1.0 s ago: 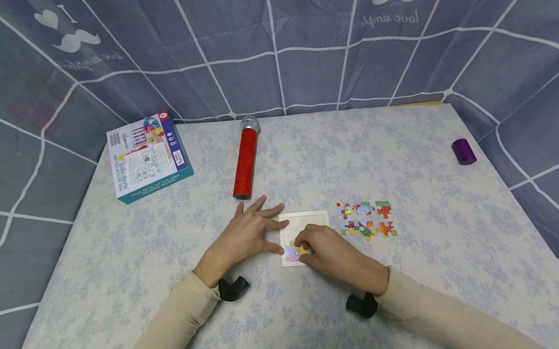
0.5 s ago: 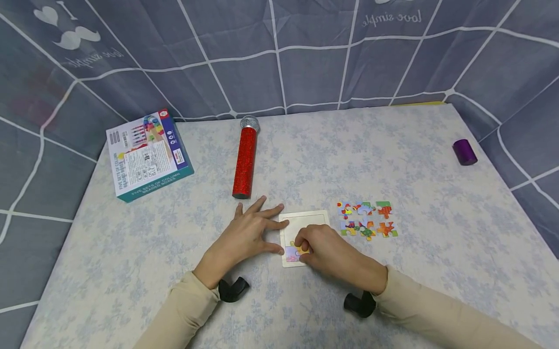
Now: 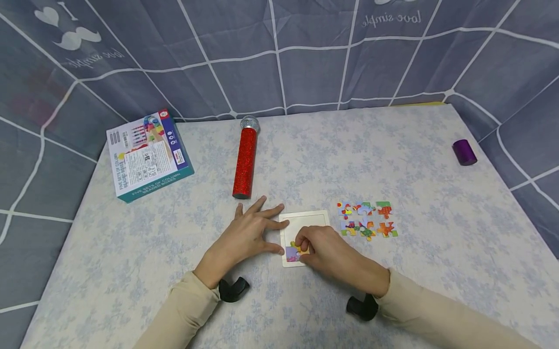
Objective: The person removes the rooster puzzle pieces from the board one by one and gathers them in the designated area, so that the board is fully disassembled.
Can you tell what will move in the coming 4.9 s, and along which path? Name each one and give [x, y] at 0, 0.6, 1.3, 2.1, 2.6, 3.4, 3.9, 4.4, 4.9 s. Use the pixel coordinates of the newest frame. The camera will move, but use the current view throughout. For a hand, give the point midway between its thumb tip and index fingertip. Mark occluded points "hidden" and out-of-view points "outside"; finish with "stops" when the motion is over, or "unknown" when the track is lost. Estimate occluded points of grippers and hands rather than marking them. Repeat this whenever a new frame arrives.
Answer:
purple and pink corner puzzle piece: [293, 253] [304, 255] [350, 253] stops
yellow and purple puzzle piece: [306, 251] [306, 251] [306, 251] [306, 251] [306, 251] [306, 251] [307, 252] [307, 255] [328, 252]
right hand: [297, 254] [307, 252] [353, 248] [356, 246] [353, 242] [313, 251] [314, 252] [314, 253] [338, 250]

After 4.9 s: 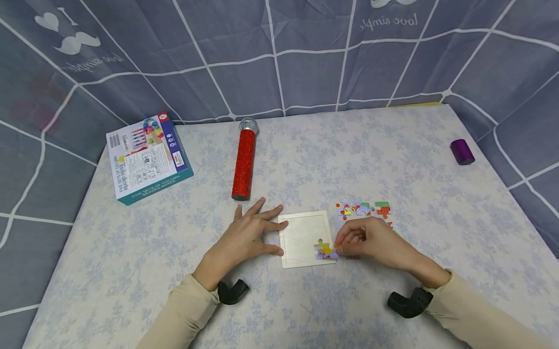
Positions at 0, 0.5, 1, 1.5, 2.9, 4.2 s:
yellow and purple puzzle piece: [328, 252] [368, 250] [370, 250] [370, 250] hidden [371, 251]
purple and green corner puzzle piece: [320, 246] [320, 246] [320, 246] [320, 246] [323, 251] [393, 253]
right hand: [337, 251] [375, 245] [376, 246] [376, 247] [320, 245] [388, 240]

